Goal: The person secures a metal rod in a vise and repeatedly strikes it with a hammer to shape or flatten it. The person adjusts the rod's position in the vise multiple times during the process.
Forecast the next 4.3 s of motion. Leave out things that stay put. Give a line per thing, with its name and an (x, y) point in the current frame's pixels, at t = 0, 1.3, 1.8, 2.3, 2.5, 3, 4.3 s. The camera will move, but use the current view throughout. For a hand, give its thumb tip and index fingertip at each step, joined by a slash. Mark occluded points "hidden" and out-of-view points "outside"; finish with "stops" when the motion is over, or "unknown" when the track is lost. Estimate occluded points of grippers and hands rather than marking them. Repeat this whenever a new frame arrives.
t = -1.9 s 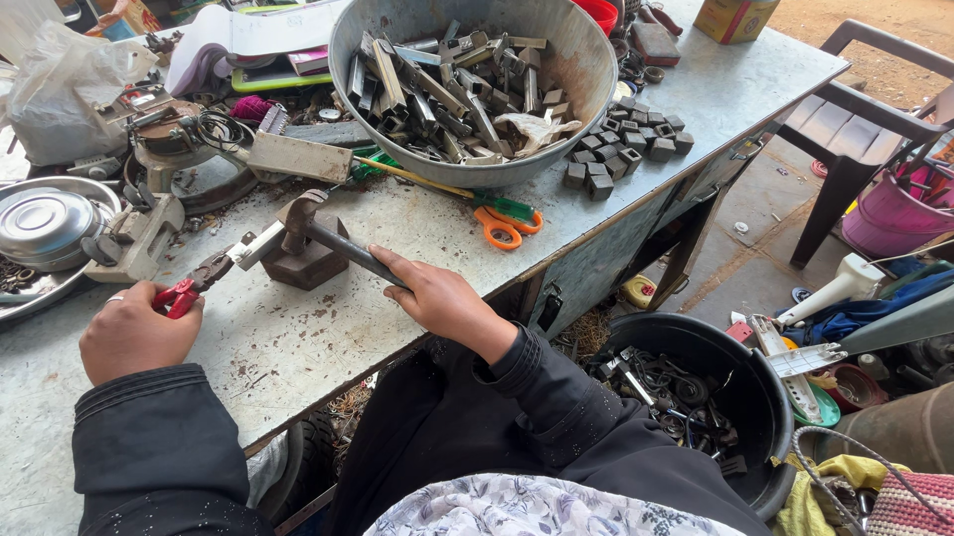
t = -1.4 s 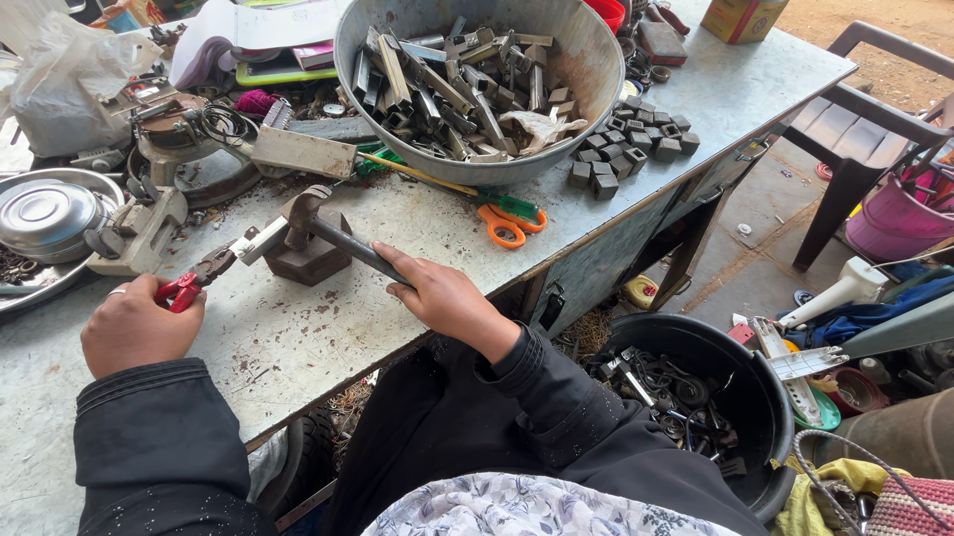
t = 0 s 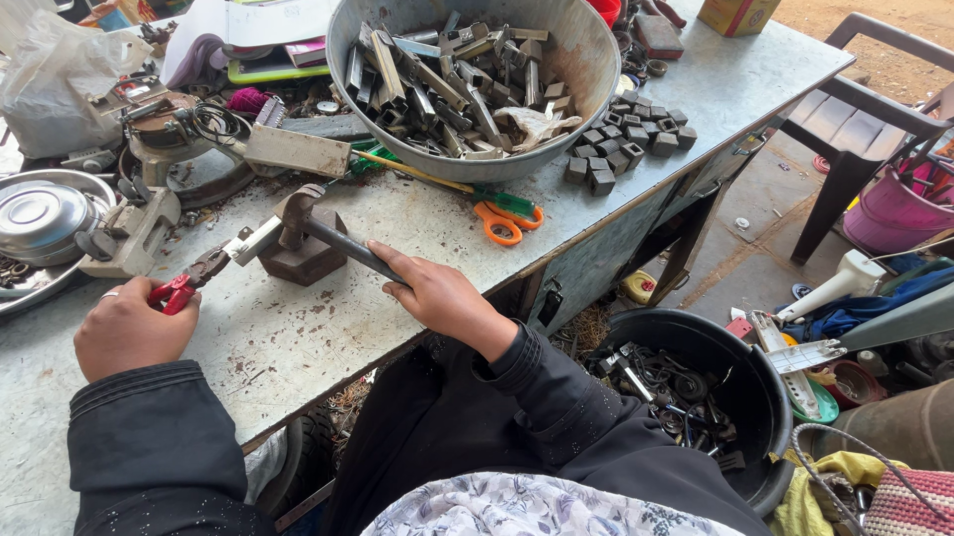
claw hammer with dark handle: (331, 235) (330, 236) (333, 240) (331, 241) (327, 241) (354, 224) (349, 232)
small silver metal bar piece: (255, 240) (255, 241) (262, 241) (267, 239) (265, 239) (274, 239) (274, 240)

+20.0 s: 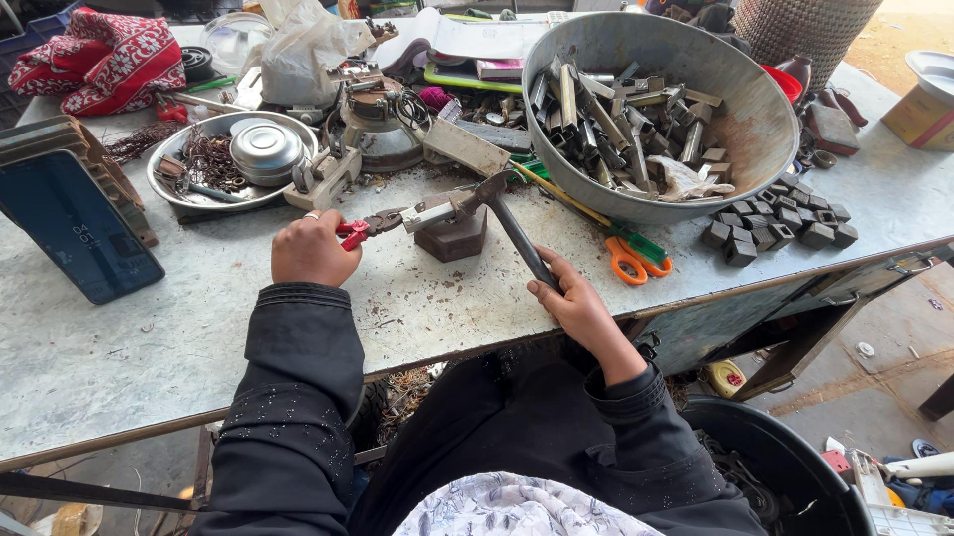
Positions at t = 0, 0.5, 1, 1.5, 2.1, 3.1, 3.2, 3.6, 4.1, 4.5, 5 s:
claw hammer with dark handle: (508, 220) (511, 224) (521, 229) (518, 227) (529, 223) (569, 139) (578, 151) (552, 165) (491, 202) (530, 204) (657, 161)
right hand: (527, 286)/(533, 247) (528, 287)/(532, 249) (537, 292)/(545, 250) (535, 295)/(542, 250) (541, 288)/(550, 247) (568, 230)/(595, 168) (560, 239)/(580, 180) (571, 254)/(576, 196) (540, 268)/(534, 222) (544, 266)/(547, 206) (579, 236)/(594, 195)

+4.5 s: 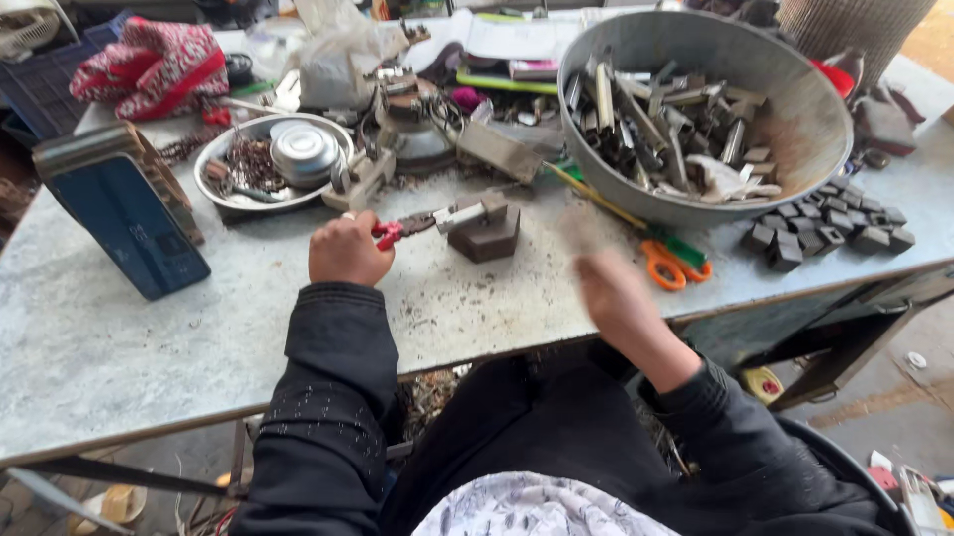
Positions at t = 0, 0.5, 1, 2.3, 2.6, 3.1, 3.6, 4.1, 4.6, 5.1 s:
claw hammer with dark handle: (563, 208) (696, 166) (758, 136) (565, 199) (547, 211) (545, 211) (546, 212) (547, 215) (548, 211) (550, 207)
red-handled pliers: (401, 229) (404, 229) (405, 233) (401, 228) (400, 227) (404, 228) (405, 221) (411, 208) stops
left hand: (388, 239)/(372, 231) (392, 242)/(375, 233) (390, 240)/(377, 230) (387, 240)/(372, 227) (388, 241)/(373, 229) (391, 242)/(375, 232) (381, 227)/(372, 221) (378, 202)/(382, 194) (401, 229)/(381, 198) (391, 229)/(383, 206)
right hand: (576, 270)/(581, 210) (613, 241)/(630, 200) (620, 233)/(642, 199) (571, 264)/(583, 219) (565, 270)/(569, 226) stops

